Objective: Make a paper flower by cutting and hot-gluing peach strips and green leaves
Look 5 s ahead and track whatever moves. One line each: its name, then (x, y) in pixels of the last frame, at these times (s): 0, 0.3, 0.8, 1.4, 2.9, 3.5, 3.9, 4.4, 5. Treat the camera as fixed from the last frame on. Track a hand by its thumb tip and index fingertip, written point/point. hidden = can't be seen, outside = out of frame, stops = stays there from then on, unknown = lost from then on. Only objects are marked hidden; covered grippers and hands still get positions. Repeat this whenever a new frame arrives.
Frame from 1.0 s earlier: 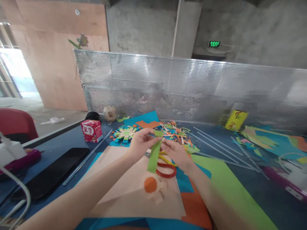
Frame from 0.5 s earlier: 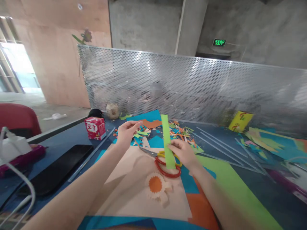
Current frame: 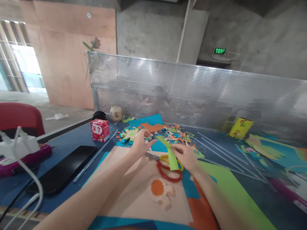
red and yellow scissors: (167, 166) (167, 166) (167, 166) (167, 166) (167, 166) (167, 166) (167, 166) (167, 166) (162, 159)
long green paper strip: (170, 152) (167, 156) (164, 152) (164, 147) (170, 164) (171, 166) (172, 167) (161, 138) (144, 125)
left hand: (157, 138)/(152, 134) (165, 156)/(165, 149) (165, 152)/(167, 145) (163, 140)/(158, 150) (162, 141)/(161, 150) (166, 147)/(162, 148) (165, 149)/(163, 149) (151, 134)/(149, 134) (137, 128)/(134, 133)
right hand: (171, 149)/(166, 148) (172, 149)/(166, 144) (171, 147)/(165, 144) (165, 151)/(165, 153) (166, 150)/(168, 159) (164, 152)/(168, 157) (165, 152)/(167, 157) (167, 155)/(167, 155) (167, 160)/(166, 156)

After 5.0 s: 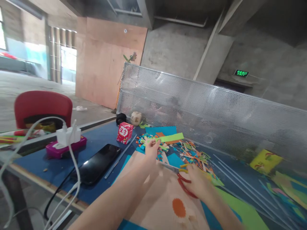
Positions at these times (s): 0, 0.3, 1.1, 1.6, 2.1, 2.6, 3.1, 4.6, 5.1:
red and yellow scissors: (182, 176) (179, 171) (169, 160) (171, 161) (177, 163) (202, 171) (206, 176) (209, 171) (199, 169)
long green paper strip: (170, 137) (163, 130) (172, 134) (173, 136) (167, 168) (183, 173) (188, 182) (188, 168) (187, 170)
short green paper piece: hidden hidden hidden hidden (164, 141) (150, 165) stops
left hand: (163, 139)/(158, 142) (157, 134)/(154, 138) (163, 136)/(159, 140) (164, 137)/(158, 142) (166, 139)/(161, 142) (188, 173)/(180, 171) (192, 177)/(184, 179) (189, 167)/(184, 170) (186, 164)/(184, 168)

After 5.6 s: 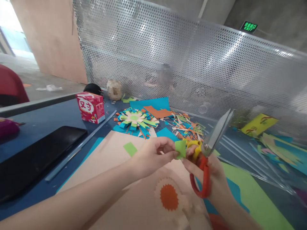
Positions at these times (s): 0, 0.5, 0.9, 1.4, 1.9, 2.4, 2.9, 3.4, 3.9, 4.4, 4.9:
red and yellow scissors: (203, 160) (199, 159) (206, 155) (201, 160) (201, 161) (199, 163) (192, 167) (193, 168) (193, 169) stops
long green paper strip: (180, 149) (177, 157) (179, 152) (176, 160) (178, 147) (167, 122) (167, 126) (168, 128) stops
left hand: (178, 153)/(174, 156) (176, 162)/(175, 161) (172, 153)/(172, 156) (178, 163)/(174, 161) (182, 151)/(172, 151) (173, 132)/(165, 136) (175, 134)/(166, 138) (175, 136)/(171, 134) (175, 138)/(173, 136) stops
right hand: (182, 159)/(190, 156) (181, 156)/(189, 155) (187, 154)/(194, 152) (181, 158)/(189, 155) (182, 158)/(188, 157) (183, 158)/(187, 154) (177, 168)/(179, 163) (179, 172)/(182, 169) (181, 171)/(180, 168) (178, 169)/(180, 171) (180, 168)/(181, 172)

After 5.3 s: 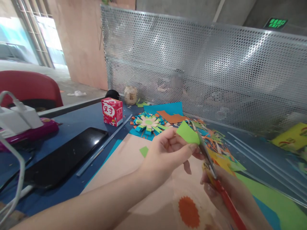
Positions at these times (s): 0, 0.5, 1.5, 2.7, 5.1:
long green paper strip: (188, 134) (190, 132) (194, 133) (195, 136) (180, 123)
left hand: (199, 146)/(195, 145) (199, 142)/(190, 149) (193, 142)/(187, 147) (192, 142)/(188, 147) (176, 122)/(173, 123)

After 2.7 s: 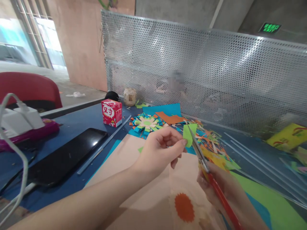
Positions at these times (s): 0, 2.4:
long green paper strip: (189, 135) (175, 124)
left hand: (186, 140)/(183, 145) (172, 122)/(169, 123)

